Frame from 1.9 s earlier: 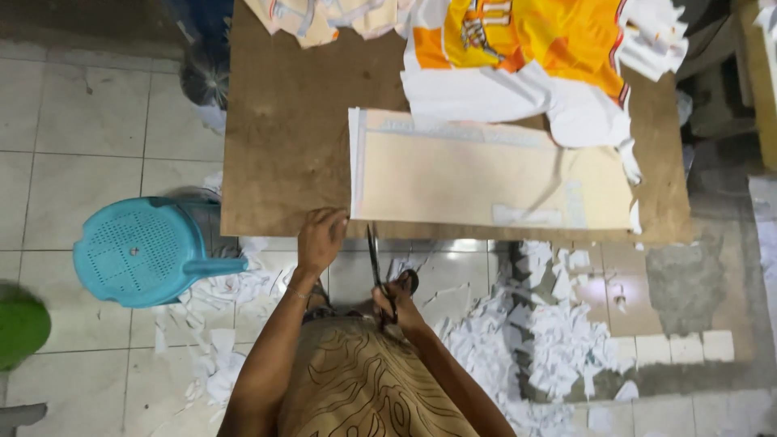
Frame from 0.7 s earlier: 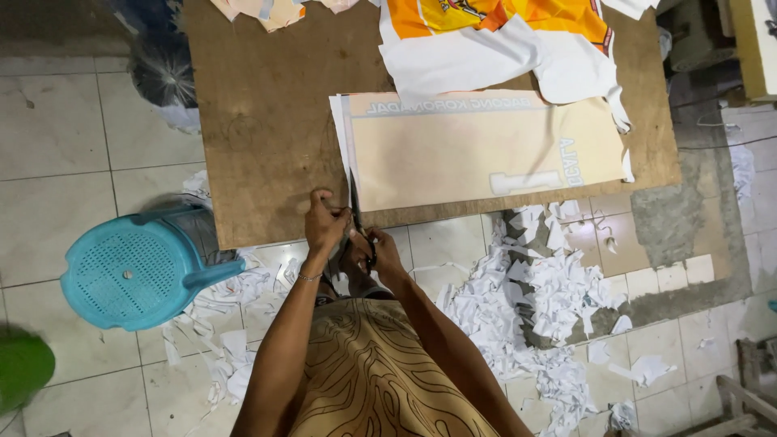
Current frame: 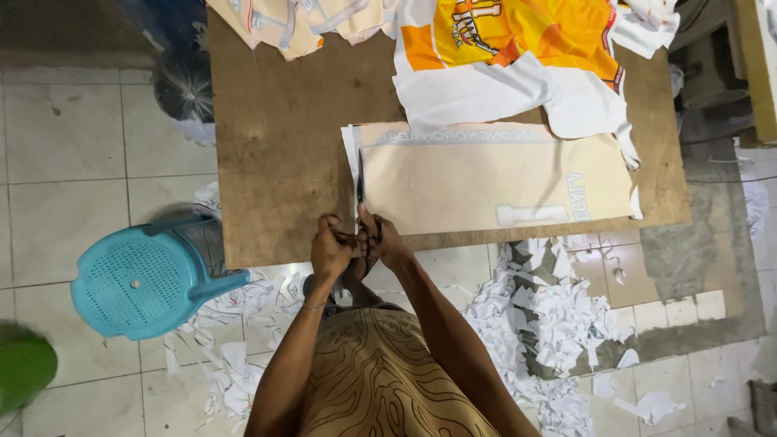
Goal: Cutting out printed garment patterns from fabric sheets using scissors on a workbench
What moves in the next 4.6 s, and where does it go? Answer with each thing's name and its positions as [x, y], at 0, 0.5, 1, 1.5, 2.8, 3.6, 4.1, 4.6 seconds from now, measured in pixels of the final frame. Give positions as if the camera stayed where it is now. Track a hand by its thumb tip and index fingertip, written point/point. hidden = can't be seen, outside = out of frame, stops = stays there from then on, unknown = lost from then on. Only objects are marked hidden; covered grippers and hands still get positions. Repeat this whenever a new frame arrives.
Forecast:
black-handled scissors: [362, 200] [362, 180] [368, 165] [551, 168] [581, 179] [593, 176] [632, 131] [616, 164]
folded cream jersey panel: [492, 177] [496, 179] [506, 185] [535, 180] outside outside stops
orange and yellow Team Lakay printed fabric sheet: [510, 51] [510, 51] [510, 51] [510, 51] [510, 51] [538, 67] [519, 56] hidden
narrow white fabric strip: [352, 172] [351, 177] [351, 209] [332, 232] [332, 232] [332, 232] [332, 232] hidden
left hand: [354, 240]/[337, 223] [357, 239]/[337, 226] [328, 263]/[325, 253] [422, 192]/[411, 190] outside [450, 285]/[443, 254] [401, 173]/[392, 168] unknown
right hand: [357, 205]/[359, 227] [353, 184]/[361, 199] [360, 163]/[366, 179] [537, 177]/[546, 181] [566, 184]/[572, 189] [590, 172]/[578, 185] [622, 159]/[630, 156] [606, 183]/[620, 175]

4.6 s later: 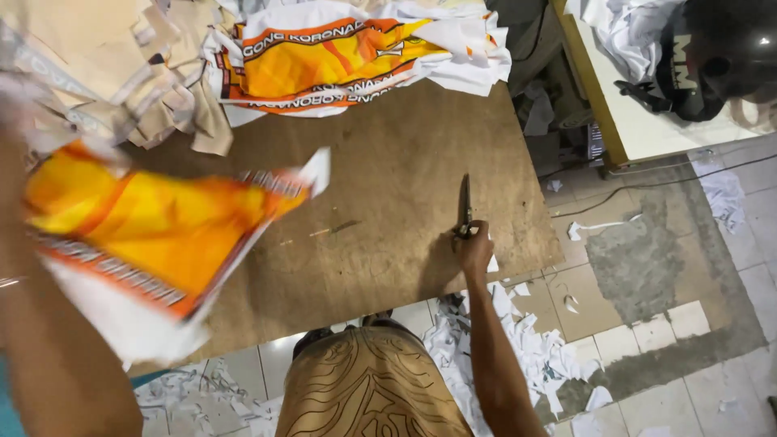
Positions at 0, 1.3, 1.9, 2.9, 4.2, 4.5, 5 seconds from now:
black-handled scissors: [465, 216] [488, 179] stops
orange and yellow Team Lakay printed fabric sheet: hidden [292, 174] [311, 178] outside [335, 224] [332, 228] [321, 214]
right hand: [458, 238]/[471, 227] [439, 74]/[473, 45] [409, 213]/[412, 195] outside [515, 253]/[510, 250] [486, 212]/[484, 211] [468, 205]/[473, 207]

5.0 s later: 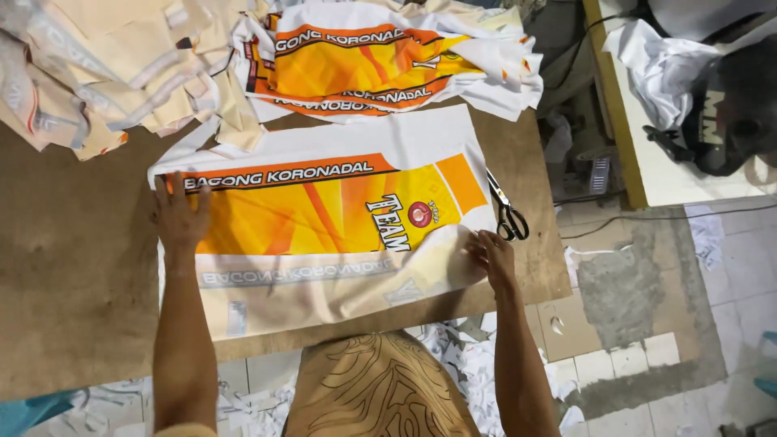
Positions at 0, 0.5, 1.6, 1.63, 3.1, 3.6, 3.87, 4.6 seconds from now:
orange and yellow Team Lakay printed fabric sheet: [328, 221] [328, 240] [332, 232] [332, 232] [327, 230] [338, 234] [333, 235] [325, 234]
left hand: [207, 194]/[178, 178] [184, 296]/[165, 280] [176, 185]/[172, 184] [177, 186]/[171, 184] [164, 294]/[149, 286] [171, 193]/[166, 185] [160, 192]/[160, 184] [154, 192]/[155, 190]
right hand: [480, 229]/[483, 231] [476, 265]/[482, 260] [479, 178]/[478, 176] [479, 179]/[478, 176] [486, 266]/[503, 264] [429, 179]/[428, 171] [427, 179]/[431, 177] [435, 174]/[439, 173]

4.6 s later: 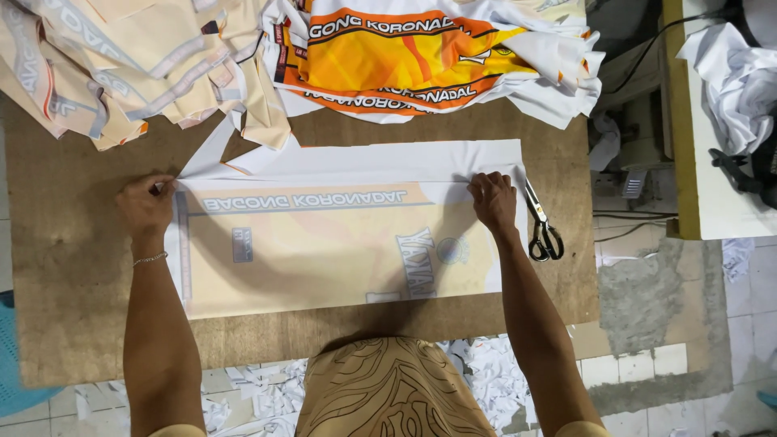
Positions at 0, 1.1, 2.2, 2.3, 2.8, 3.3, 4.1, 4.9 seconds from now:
black-handled scissors: [540, 222] [540, 222] [542, 217] [539, 213] [540, 272] [544, 264] [532, 277] [473, 333]
orange and yellow Team Lakay printed fabric sheet: [346, 233] [349, 223] [345, 244] [377, 233] stops
left hand: [172, 182]/[173, 180] [181, 138]/[145, 124] [236, 222]/[201, 198] [318, 215]/[305, 197] [475, 189]/[474, 180] [485, 190]/[486, 185] [478, 211]/[477, 200] [438, 252]/[442, 243]
right hand: [471, 184]/[475, 182] [445, 211]/[462, 194] [542, 249]/[551, 231] [539, 240]/[546, 228] [531, 302]/[547, 279] [536, 300]/[556, 276] [528, 310]/[542, 288] [466, 352]/[466, 348]

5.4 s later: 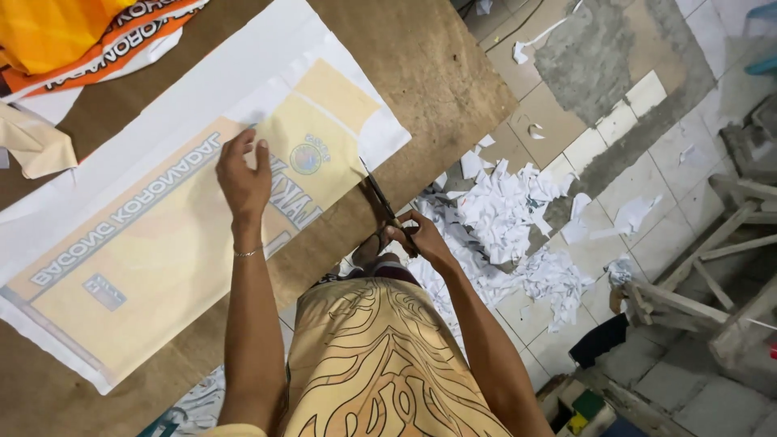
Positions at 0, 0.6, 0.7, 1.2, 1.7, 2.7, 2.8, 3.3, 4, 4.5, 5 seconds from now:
black-handled scissors: [388, 211] [384, 213] [382, 212] [371, 191] [354, 177] [331, 153] [334, 150] [360, 146] [407, 121] [408, 114] [391, 103]
left hand: [263, 143]/[253, 131] [325, 166]/[314, 128] [329, 172]/[318, 128] [330, 181]/[317, 129] [328, 181]/[316, 129] [293, 153]/[301, 121] [293, 153]/[300, 121] [303, 156]/[309, 123] [349, 154]/[344, 148] [344, 148]/[338, 147] [357, 151]/[338, 146]
right hand: [384, 229]/[395, 225] [381, 233]/[389, 227] [382, 236]/[389, 227] [358, 218]/[379, 217] [321, 200]/[345, 208] [313, 141]/[318, 166] [314, 139]/[319, 163] [351, 128]/[350, 152] [428, 150]/[433, 131] [422, 137]/[423, 124] [407, 134]/[413, 117]

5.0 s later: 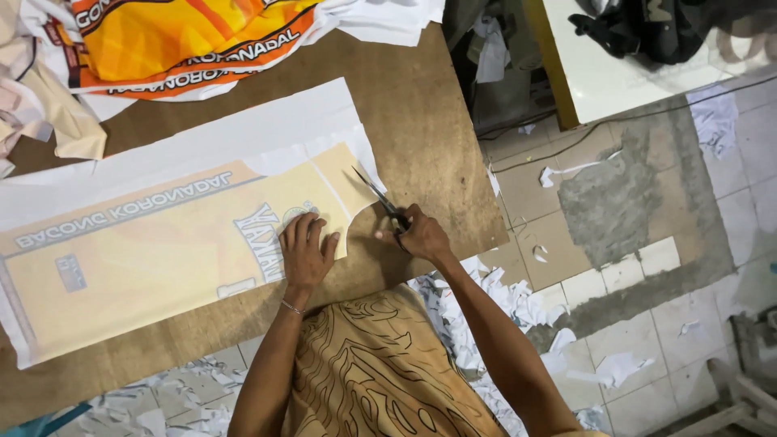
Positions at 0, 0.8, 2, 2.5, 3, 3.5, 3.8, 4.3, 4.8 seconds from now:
black-handled scissors: [386, 203] [370, 175] [373, 116] [356, 124] [336, 139] [322, 161] [311, 161] [290, 188] [268, 189]
left hand: [339, 234]/[325, 223] [342, 238]/[321, 224] [394, 212]/[365, 190] [394, 210]/[367, 190] [392, 213]/[367, 190] [332, 218]/[318, 203] [288, 237]/[272, 221] [282, 243]/[261, 216] [267, 248]/[253, 219]
right hand: [390, 235]/[403, 220] [379, 208]/[384, 200] [397, 130]/[387, 112] [378, 137]/[367, 116] [359, 155]/[352, 133] [343, 184]/[347, 158] [330, 188]/[336, 160] [296, 221]/[320, 198] [269, 221]/[292, 209]

